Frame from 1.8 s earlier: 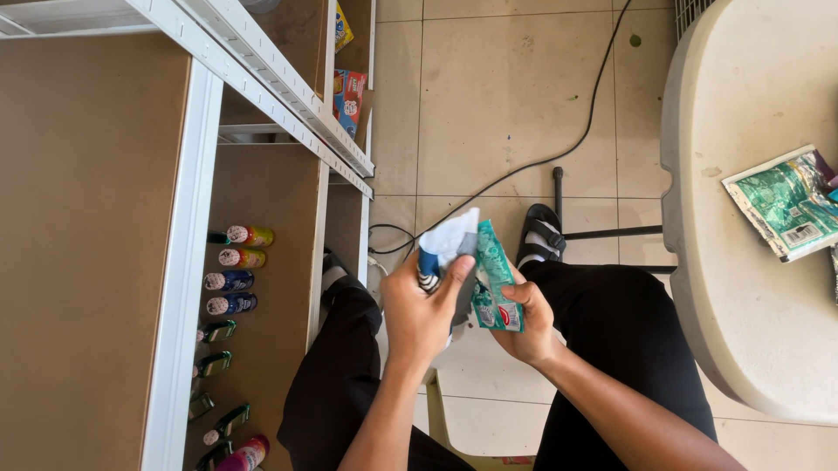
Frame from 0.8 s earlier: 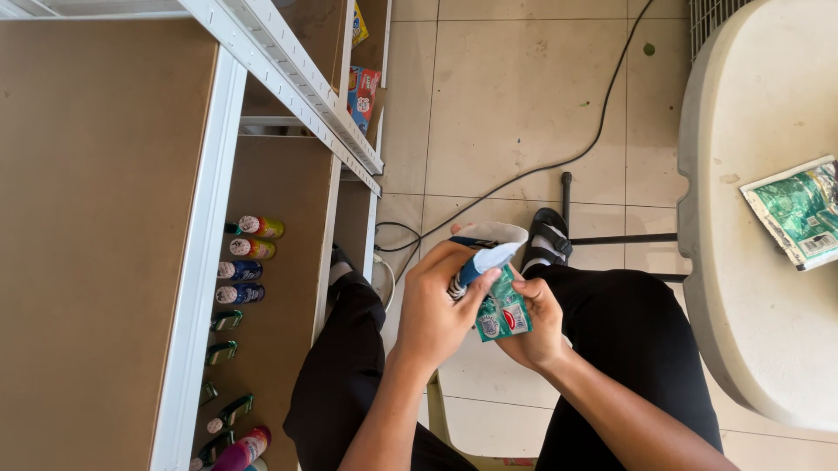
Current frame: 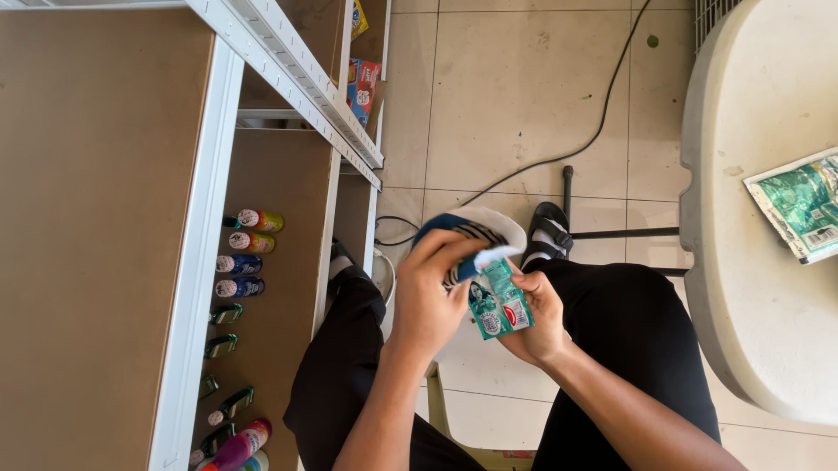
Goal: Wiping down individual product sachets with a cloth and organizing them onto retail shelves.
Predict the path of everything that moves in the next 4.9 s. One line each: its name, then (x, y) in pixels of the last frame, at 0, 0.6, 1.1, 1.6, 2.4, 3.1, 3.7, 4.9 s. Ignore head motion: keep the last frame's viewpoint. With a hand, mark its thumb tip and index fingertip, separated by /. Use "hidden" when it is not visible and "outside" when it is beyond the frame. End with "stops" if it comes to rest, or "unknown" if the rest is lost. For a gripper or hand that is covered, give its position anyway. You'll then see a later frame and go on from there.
teal and red Colgate sachet: (492, 289) (508, 294) (515, 293) (494, 236) (498, 239) (512, 245) (524, 244) (497, 278)
blue, white and striped cloth: (471, 242) (497, 255) (510, 262) (521, 263) (529, 273) (535, 287) (520, 273) (459, 232)
left hand: (482, 256)/(487, 248) (507, 277)/(503, 265) (513, 279)/(514, 273) (528, 280)/(529, 274) (527, 296)/(530, 288) (529, 314)/(539, 302) (509, 295)/(528, 283) (463, 250)/(465, 235)
right hand: (521, 287)/(486, 250) (540, 242)/(484, 222) (578, 225)/(489, 224) (569, 217)/(497, 231) (569, 223)/(493, 201) (563, 229)/(505, 204) (568, 209)/(520, 219) (530, 292)/(492, 260)

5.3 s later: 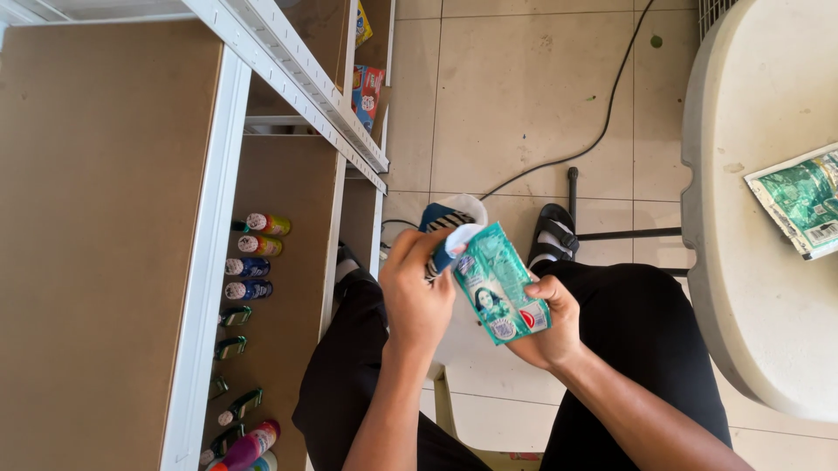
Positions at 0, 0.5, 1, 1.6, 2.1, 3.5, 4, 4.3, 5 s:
teal and red Colgate sachet: (500, 287) (499, 284) (505, 286) (513, 266) (504, 269) (504, 277) (494, 281) (506, 266) (480, 278)
blue, white and striped cloth: (450, 232) (453, 233) (481, 247) (473, 262) (465, 258) (486, 255) (424, 233) (434, 236) (440, 247)
left hand: (449, 243)/(455, 238) (458, 244)/(458, 242) (479, 262)/(484, 261) (495, 262)/(483, 275) (491, 245)/(477, 251) (489, 266)/(489, 262) (438, 228)/(422, 229) (464, 230)/(464, 236) (475, 247)/(465, 252)
right hand: (533, 293)/(492, 262) (535, 290)/(493, 263) (541, 282)/(498, 256) (527, 268)/(502, 201) (526, 263)/(493, 231) (548, 229)/(483, 223) (520, 267)/(483, 254) (536, 240)/(490, 228) (493, 270)/(470, 213)

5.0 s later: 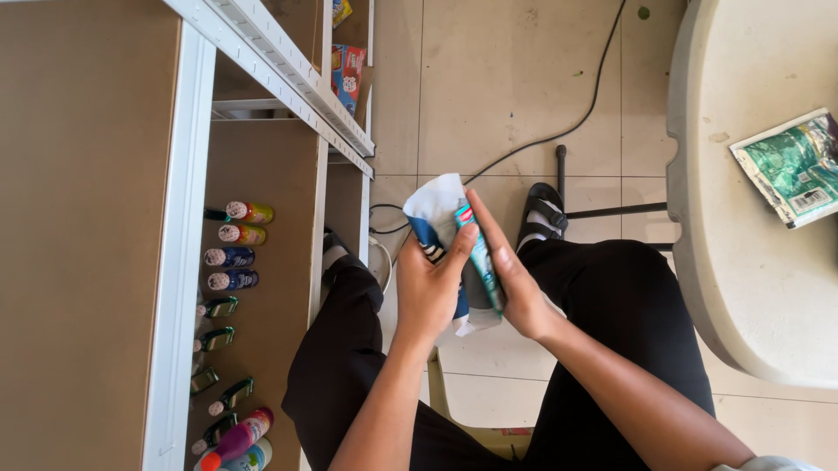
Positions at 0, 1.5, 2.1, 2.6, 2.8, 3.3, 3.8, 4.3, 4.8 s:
teal and red Colgate sachet: (481, 262) (481, 264) (476, 270) (486, 263) (482, 264) (484, 272) (508, 271) (512, 276) (497, 224)
blue, white and striped cloth: (440, 229) (453, 212) (452, 212) (449, 218) (443, 212) (459, 215) (496, 232) (502, 231) (541, 263)
left hand: (476, 230)/(465, 235) (464, 228)/(460, 215) (460, 226)/(455, 214) (469, 235)/(456, 232) (458, 228)/(449, 225) (470, 235)/(463, 226) (510, 253)/(505, 244) (505, 256)/(510, 242) (543, 286)/(545, 279)
right hand: (494, 254)/(472, 195) (508, 235)/(469, 245) (495, 245)/(464, 225) (508, 240)/(474, 229) (503, 239)/(466, 236) (502, 244)/(467, 241) (553, 211)/(486, 226) (561, 226)/(488, 231) (579, 220)/(528, 245)

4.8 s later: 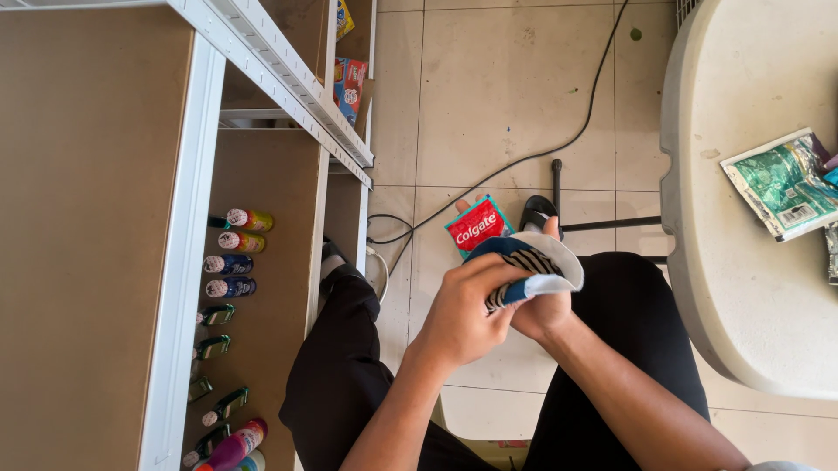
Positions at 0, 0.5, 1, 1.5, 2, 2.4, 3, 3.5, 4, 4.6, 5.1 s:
teal and red Colgate sachet: (482, 233) (485, 232) (497, 227) (508, 223) (497, 268) (512, 264) (536, 259) (528, 251) (525, 266) (501, 279) (482, 290)
blue, white and striped cloth: (526, 268) (526, 269) (511, 260) (506, 258) (470, 234) (488, 243) (512, 251) (503, 248) (485, 246) (488, 241) (457, 216)
left hand: (530, 290)/(531, 284) (526, 292)/(529, 287) (505, 289)/(517, 278) (508, 289)/(514, 269) (469, 261)/(483, 245) (510, 285)/(520, 233) (546, 297)/(520, 233) (542, 286)/(505, 224) (521, 274)/(483, 215) (538, 277)/(519, 209) (451, 223)/(453, 198)
right hand: (561, 223)/(513, 250) (567, 209)/(514, 252) (554, 211)/(499, 224) (553, 207)/(514, 211) (529, 244)/(499, 246) (539, 240)/(500, 235) (587, 219)/(519, 208) (578, 232)/(512, 229) (569, 226)/(508, 224) (559, 236)/(503, 221) (488, 287)/(452, 260)

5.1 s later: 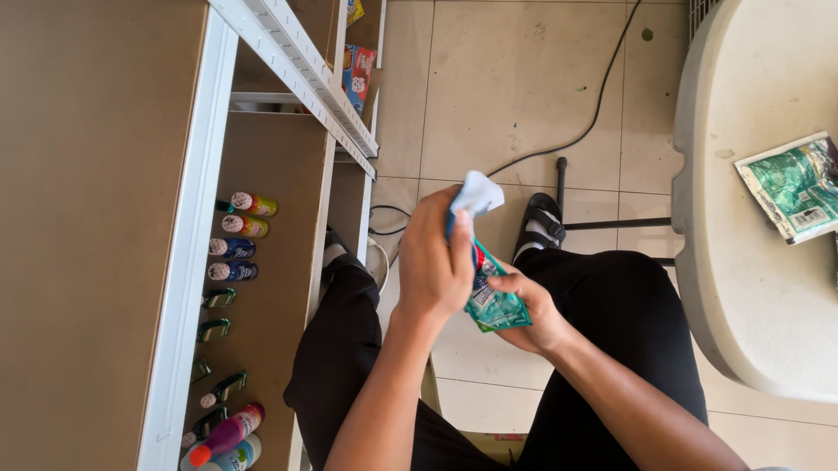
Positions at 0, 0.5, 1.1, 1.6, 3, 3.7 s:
teal and red Colgate sachet: (490, 285) (476, 289) (472, 273) (488, 258) (507, 233) (480, 246)
blue, white and striped cloth: (471, 209) (450, 236) (428, 224) (405, 211) (476, 239) (429, 236)
left hand: (466, 216)/(468, 191) (462, 215)/(448, 223) (402, 190)/(425, 227) (385, 196)/(390, 190) (478, 192)/(471, 208) (476, 221)/(454, 233)
right hand: (496, 283)/(461, 254) (462, 281)/(464, 272) (462, 271)/(469, 278) (496, 250)/(502, 253) (499, 228)/(504, 233) (474, 239)/(502, 209)

